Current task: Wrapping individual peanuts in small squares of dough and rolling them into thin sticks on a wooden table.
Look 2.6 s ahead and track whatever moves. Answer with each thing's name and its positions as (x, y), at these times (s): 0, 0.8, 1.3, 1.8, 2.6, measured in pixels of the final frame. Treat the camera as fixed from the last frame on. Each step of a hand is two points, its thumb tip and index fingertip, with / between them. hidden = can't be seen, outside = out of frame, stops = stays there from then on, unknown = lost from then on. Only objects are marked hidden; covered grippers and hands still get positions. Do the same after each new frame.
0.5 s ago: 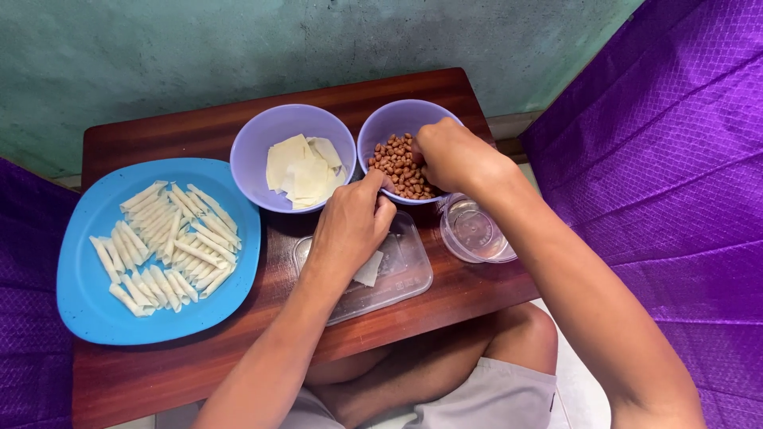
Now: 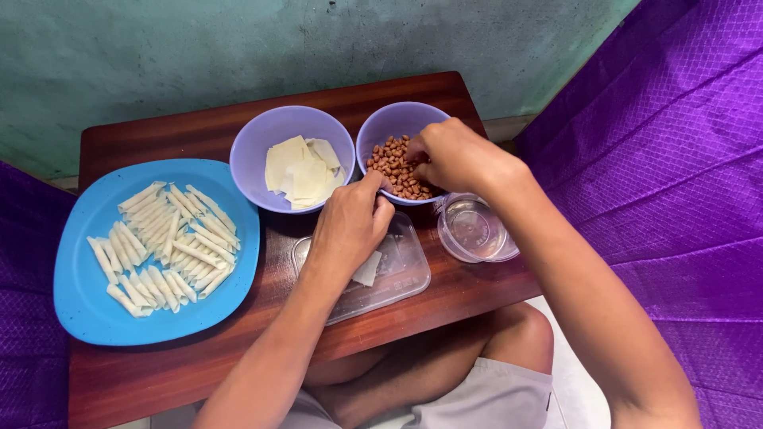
small white dough square: (368, 268) (368, 268) (368, 268) (353, 255) (348, 255)
brown peanut: hidden (419, 146) (385, 261) hidden hidden
left hand: (378, 199)/(385, 197) (377, 198)/(385, 191) (357, 262)/(365, 256) (350, 272)/(355, 268) (353, 277)/(353, 270)
right hand: (418, 170)/(414, 165) (423, 142)/(426, 146) (404, 271)/(388, 270) (369, 270)/(366, 269) (366, 269)/(362, 268)

